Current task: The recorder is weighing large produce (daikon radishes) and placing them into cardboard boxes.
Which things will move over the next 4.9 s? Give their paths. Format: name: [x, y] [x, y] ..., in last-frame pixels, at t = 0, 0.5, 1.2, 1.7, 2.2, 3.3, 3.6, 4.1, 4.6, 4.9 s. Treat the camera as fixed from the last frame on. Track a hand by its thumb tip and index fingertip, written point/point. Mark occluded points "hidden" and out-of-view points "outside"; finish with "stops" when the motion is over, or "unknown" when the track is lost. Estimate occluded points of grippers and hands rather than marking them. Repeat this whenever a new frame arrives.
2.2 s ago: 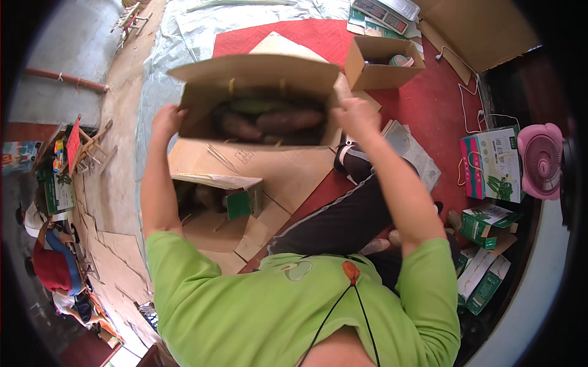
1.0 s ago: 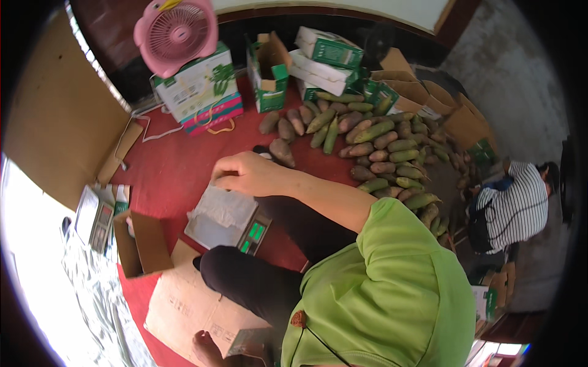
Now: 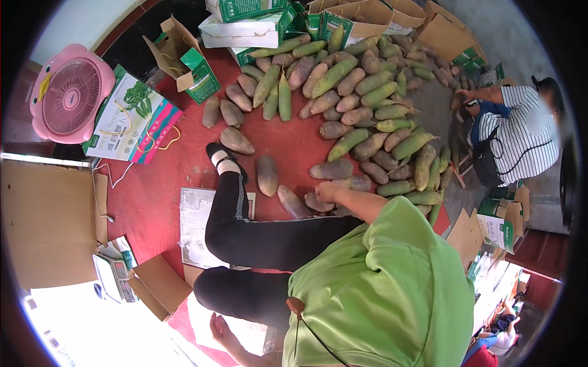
green and white radish carton with yellow handles: [248, 7] [248, 7] [248, 7] [248, 7] [248, 7] [248, 7] [232, 10] [228, 14] [253, 39] [253, 44]
left hand: [221, 321]/[214, 315] [222, 316]/[218, 311] [217, 317]/[207, 313] [219, 321]/[209, 316] [213, 328]/[203, 322] [190, 299]/[182, 295] [193, 299]/[185, 294] [197, 295]/[189, 292] [189, 295]/[182, 291] [191, 313]/[183, 309]
right hand: [319, 197]/[321, 198] [319, 195]/[321, 196] [301, 171]/[302, 173] [270, 134]/[270, 135] [289, 82]/[289, 82] [226, 62]/[227, 54] [262, 14]/[273, 13] [247, 17]/[246, 20] [298, 64]/[296, 64] [292, 65]/[291, 67]

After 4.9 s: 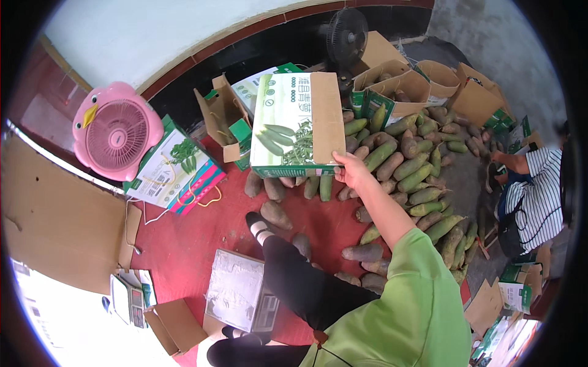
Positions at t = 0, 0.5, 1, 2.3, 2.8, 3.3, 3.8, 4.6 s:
green and white radish carton with yellow handles: [298, 124] [308, 136] [181, 242] [218, 303] [217, 302] [214, 304] [213, 304] [219, 300]
large green radish with root tail: [443, 228] [443, 228] [443, 228] [443, 228] [443, 228] [443, 228] [442, 226] [299, 206]
left hand: [206, 361]/[199, 355] outside [226, 358]/[213, 350] [227, 326]/[218, 326] [227, 325]/[216, 324] [223, 329]/[214, 327] [222, 331]/[217, 329] [228, 328]/[226, 327]
right hand: [334, 153]/[333, 154] [352, 164]/[352, 163] [241, 239]/[245, 230] [386, 277]/[385, 276] [416, 252]/[419, 248] [432, 225]/[434, 230] [431, 226]/[434, 232] [322, 216]/[320, 189]

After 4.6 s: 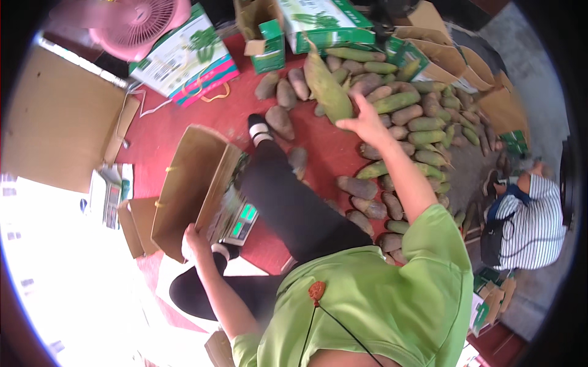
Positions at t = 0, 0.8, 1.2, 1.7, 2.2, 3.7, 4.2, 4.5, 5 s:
green and white radish carton with yellow handles: [200, 193] [192, 197] [196, 199] [193, 197] [187, 197] [195, 193] [188, 205] [190, 195] [196, 197]
large green radish with root tail: [328, 89] [193, 191] hidden hidden hidden hidden hidden hidden hidden
long brownish-green radish: [439, 217] [439, 217] [439, 217] [436, 215] [433, 213] [364, 138] [196, 169] [197, 208] [202, 196]
left hand: [202, 228]/[199, 227] [197, 232]/[193, 230] [198, 229]/[192, 228] [196, 226]/[187, 226] [190, 231]/[182, 227] [198, 232]/[196, 229] [199, 235]/[200, 233] [201, 230]/[201, 232] [198, 233]/[194, 230]
right hand: [339, 122]/[344, 95] [194, 178]/[193, 175] [183, 180]/[178, 174] [401, 162]/[403, 154] [432, 223]/[442, 223] [385, 162]/[379, 151] [210, 161]/[202, 147] [196, 209]/[193, 194] [213, 135]/[209, 128]

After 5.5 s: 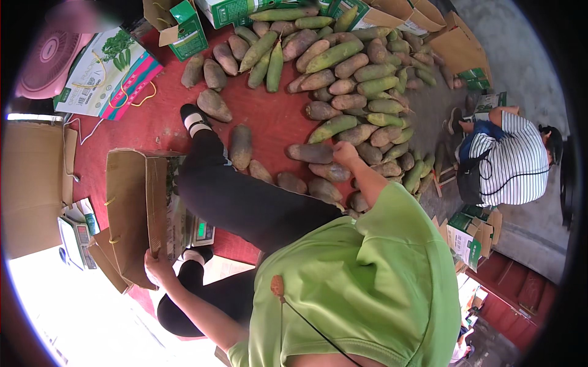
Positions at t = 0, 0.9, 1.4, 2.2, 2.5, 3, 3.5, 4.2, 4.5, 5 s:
curved green radish: [333, 128] [333, 128] [327, 136] [315, 106] [196, 101] [140, 200] [152, 185] stops
left hand: [160, 249]/[154, 248] [159, 255]/[156, 255] [161, 254]/[155, 254] [166, 252]/[166, 249] [166, 248]/[166, 248] [166, 250]/[167, 249] [163, 251]/[161, 249] [160, 254]/[155, 252] stops
right hand: [335, 152]/[334, 148] [350, 132]/[345, 115] [350, 136]/[343, 123] [341, 118]/[336, 93] [231, 100]/[202, 74] [138, 184]/[115, 190] [180, 134]/[172, 122] [347, 137]/[348, 133] [351, 134]/[352, 129] [373, 135]/[366, 125]

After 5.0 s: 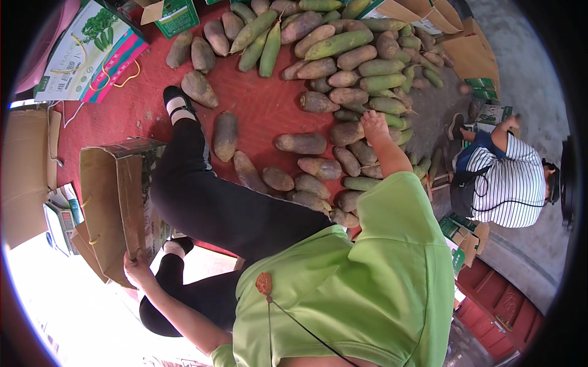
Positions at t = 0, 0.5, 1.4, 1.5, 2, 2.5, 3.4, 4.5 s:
yellow-green radish: [392, 121] [383, 107] [227, 79] [147, 105] [120, 223] stops
left hand: [139, 252]/[132, 250] [140, 256]/[134, 252] [143, 248]/[142, 245] [144, 247]/[143, 245] [142, 249]/[144, 245] [141, 249]/[138, 246] [138, 247]/[131, 246] [142, 252]/[137, 247]
right hand: [371, 133]/[365, 121] [374, 125]/[373, 120] [280, 65]/[271, 34] [202, 73]/[179, 38] [98, 208]/[85, 185] [286, 133]/[283, 127] [385, 145]/[384, 133] [375, 138]/[381, 119]

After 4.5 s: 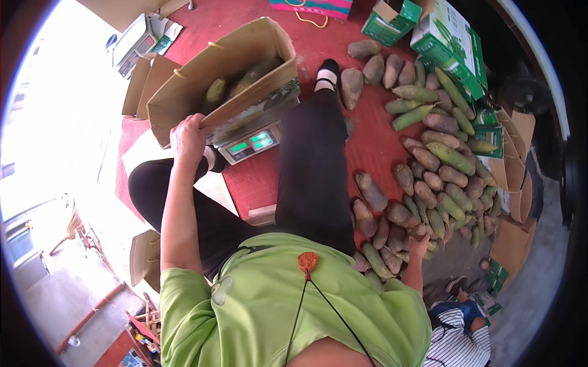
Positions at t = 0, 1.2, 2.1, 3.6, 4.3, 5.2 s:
short pinkish-brown radish: [419, 233] [205, 104] stops
short brown radish: [397, 237] [397, 237] [397, 237] [397, 237] [382, 228] [397, 107]
left hand: [204, 129]/[204, 121] [183, 128]/[157, 123] [177, 124]/[158, 118] [167, 118]/[151, 116] [169, 127]/[152, 122] [181, 127]/[156, 122]
right hand: [411, 237]/[426, 230] [208, 96]/[202, 64] [385, 222]/[386, 218] [375, 253]/[377, 252] [375, 236]/[387, 227] [396, 118]/[424, 94]

